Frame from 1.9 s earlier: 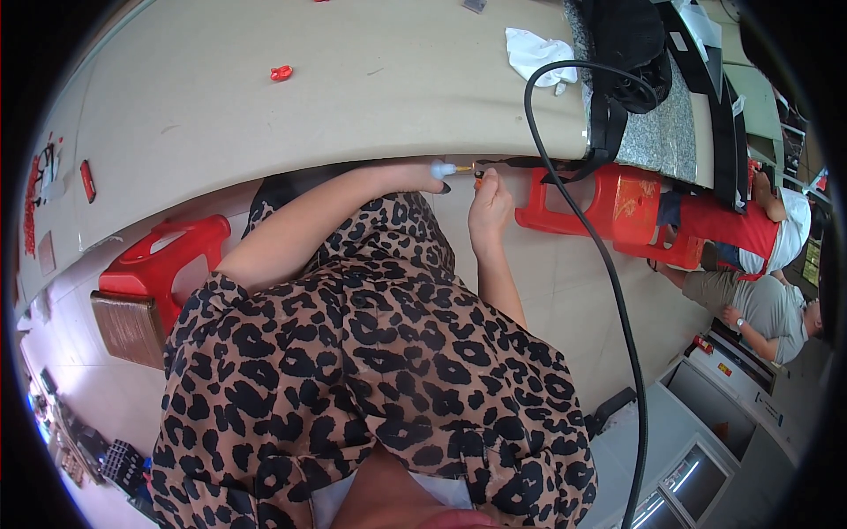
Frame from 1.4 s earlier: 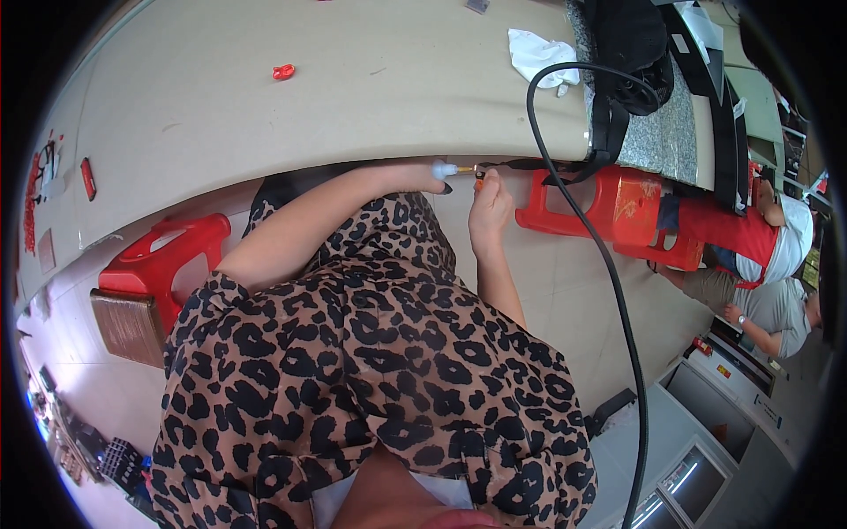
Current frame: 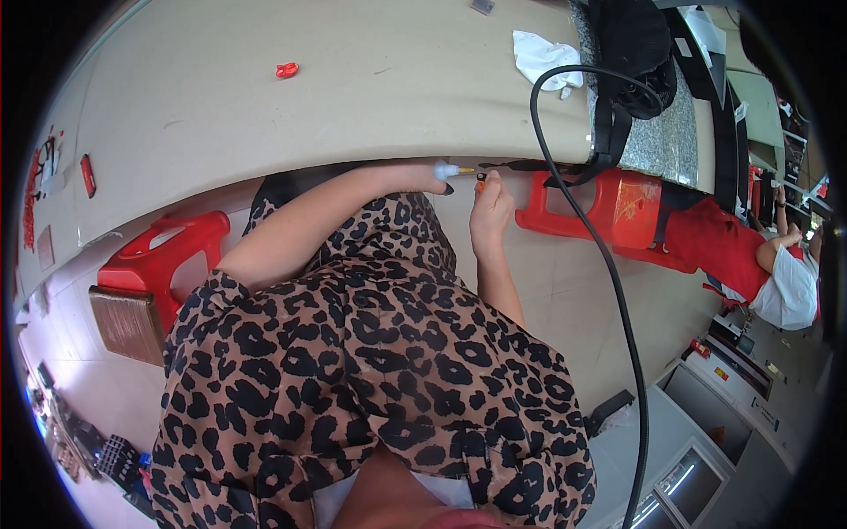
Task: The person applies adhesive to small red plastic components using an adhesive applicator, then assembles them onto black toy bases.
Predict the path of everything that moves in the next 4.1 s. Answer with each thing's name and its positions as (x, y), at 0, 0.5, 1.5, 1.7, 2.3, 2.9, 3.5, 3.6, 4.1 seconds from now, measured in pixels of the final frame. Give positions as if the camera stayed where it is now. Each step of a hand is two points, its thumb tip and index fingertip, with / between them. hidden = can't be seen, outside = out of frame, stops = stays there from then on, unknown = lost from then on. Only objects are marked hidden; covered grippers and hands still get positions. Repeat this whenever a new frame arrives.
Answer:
white glue bottle with yellow nozzle: (443, 171) (445, 171) (444, 173) (445, 171) (417, 186) (370, 155) (371, 77) (362, 79) (472, 30)
orange lighter: (480, 184) (481, 184) (480, 184) (479, 184) (500, 175) (532, 50) (535, 59) stops
left hand: (442, 190)/(444, 175) (444, 192)/(442, 177) (443, 192)/(444, 178) (444, 192)/(445, 176) (418, 212)/(424, 189) (389, 189)/(385, 142) (394, 98)/(373, 54) (399, 101)/(378, 51) (308, 128)/(304, 101)

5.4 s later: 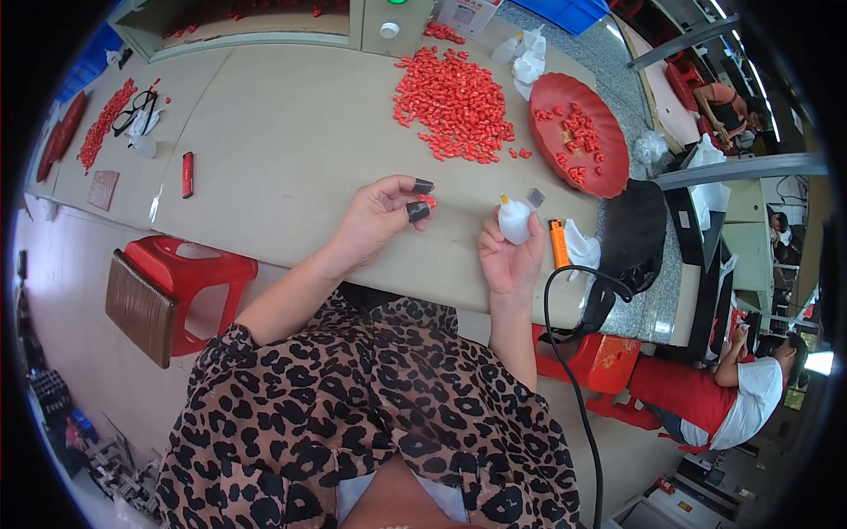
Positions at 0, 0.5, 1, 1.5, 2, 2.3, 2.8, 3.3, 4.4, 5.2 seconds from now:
white glue bottle with yellow nozzle: (515, 221) (508, 220) (502, 222) (504, 227) (495, 239) (467, 274) (495, 244) (521, 228) (496, 247) (496, 248)
red plastic toy body: (427, 201) (425, 214) (425, 215) (427, 217) (421, 213) (421, 212) (430, 209) (435, 212) (429, 227) (428, 227)
left hand: (425, 208)/(431, 192) (419, 224)/(428, 203) (418, 224)/(429, 206) (423, 232)/(432, 210) (417, 225)/(425, 204) (421, 222)/(427, 201) (427, 221)/(437, 195) (438, 222)/(447, 200) (424, 236)/(432, 219) (424, 236)/(432, 218)
right hand: (538, 217)/(516, 208) (531, 217)/(518, 208) (527, 222)/(508, 212) (523, 227)/(513, 214) (522, 231)/(490, 218) (509, 256)/(458, 243) (524, 233)/(480, 217) (544, 225)/(523, 213) (508, 248)/(509, 234) (504, 246)/(509, 235)

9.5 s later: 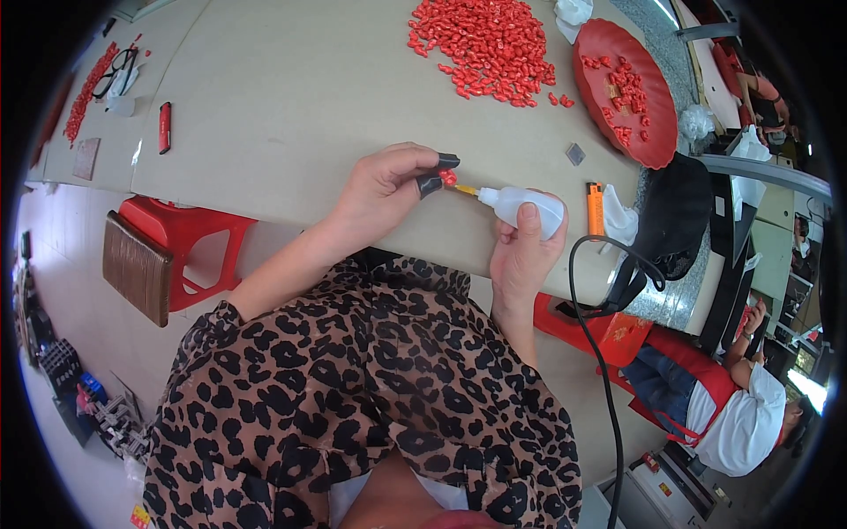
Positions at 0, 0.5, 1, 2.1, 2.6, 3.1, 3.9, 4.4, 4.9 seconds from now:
white glue bottle with yellow nozzle: (525, 209) (529, 209) (537, 207) (568, 172) stops
red plastic toy body: (447, 177) (447, 176) (447, 174) (436, 165) (426, 164) (428, 170) (453, 177) (450, 187) (450, 191)
tiny red plastic component: hidden hidden hidden hidden hidden hidden (459, 187) (481, 193) (484, 193)
left hand: (433, 183)/(449, 169) (436, 183)/(450, 168) (438, 183)/(451, 160) (435, 181)/(437, 160) (424, 182)/(425, 151) (427, 188)/(426, 158) (437, 180)/(440, 164) (441, 189)/(448, 164) (439, 194)/(447, 169)
right hand: (530, 205)/(539, 199) (532, 205)/(544, 198) (543, 206)/(547, 194) (558, 172)/(586, 166) (471, 106)/(479, 99) (469, 158)/(465, 157) (457, 197)/(470, 186) (490, 199)/(493, 190) (497, 203)/(489, 190)

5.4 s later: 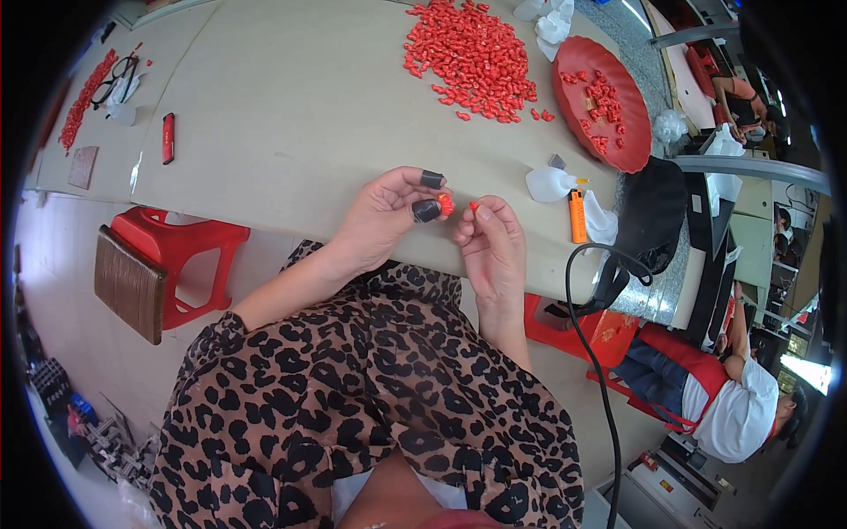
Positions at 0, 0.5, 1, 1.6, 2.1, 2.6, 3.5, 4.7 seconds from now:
red plastic toy body: (445, 204) (446, 207) (449, 211) (450, 214) (451, 215) (452, 214) (450, 218) (445, 223)
tiny red plastic component: (475, 206) (472, 209) (459, 216) (458, 217) (457, 217) (457, 218) (453, 221) (448, 226)
left hand: (435, 206)/(441, 183) (437, 208)/(441, 188) (439, 213)/(445, 196) (440, 219)/(449, 204) (438, 220)/(448, 210) (439, 219)/(450, 210) (428, 226)/(444, 222) (418, 230)/(431, 233)
right hand: (490, 211)/(482, 205) (480, 220)/(481, 210) (462, 231)/(469, 221) (460, 231)/(466, 222) (461, 228)/(464, 220) (464, 228)/(466, 219) (459, 231)/(459, 223) (453, 235)/(458, 230)

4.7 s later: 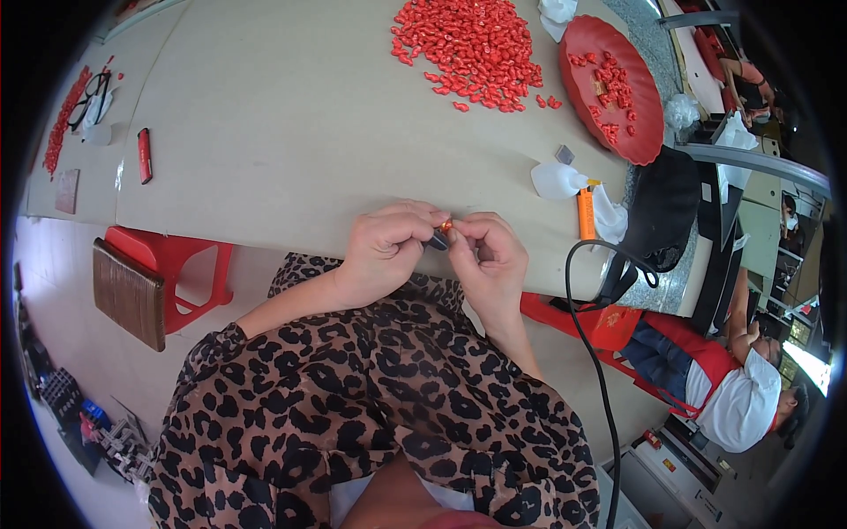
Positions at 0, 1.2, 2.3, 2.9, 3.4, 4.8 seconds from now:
left hand: (416, 232)/(430, 237) (418, 233)/(433, 236) (418, 233)/(433, 236) (439, 227)/(454, 222) (437, 230)/(457, 224) (438, 233)/(448, 221)

